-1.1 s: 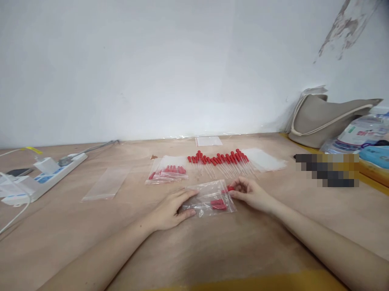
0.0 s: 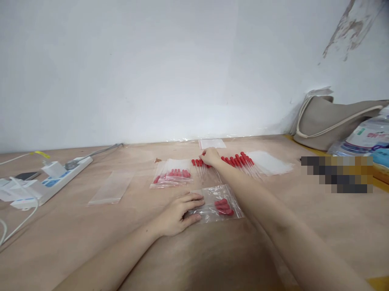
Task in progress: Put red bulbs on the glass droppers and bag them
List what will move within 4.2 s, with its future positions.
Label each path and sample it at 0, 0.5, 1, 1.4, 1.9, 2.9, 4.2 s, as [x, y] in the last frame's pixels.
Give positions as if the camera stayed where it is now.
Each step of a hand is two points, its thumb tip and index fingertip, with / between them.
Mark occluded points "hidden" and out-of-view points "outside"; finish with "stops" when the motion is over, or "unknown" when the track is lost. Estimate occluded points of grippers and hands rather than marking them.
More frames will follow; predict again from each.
glass dropper with red bulb: hidden [231, 157] [229, 189] [218, 201] [214, 199] [214, 199] hidden
glass dropper with red bulb: hidden hidden hidden hidden hidden [245, 157] [214, 194]
right hand: [201, 156]/[202, 155] [233, 147]/[234, 146] [239, 180]/[243, 179] [230, 195]/[229, 193] [230, 183]/[230, 184] [248, 153]/[251, 150] [222, 186]/[227, 188]

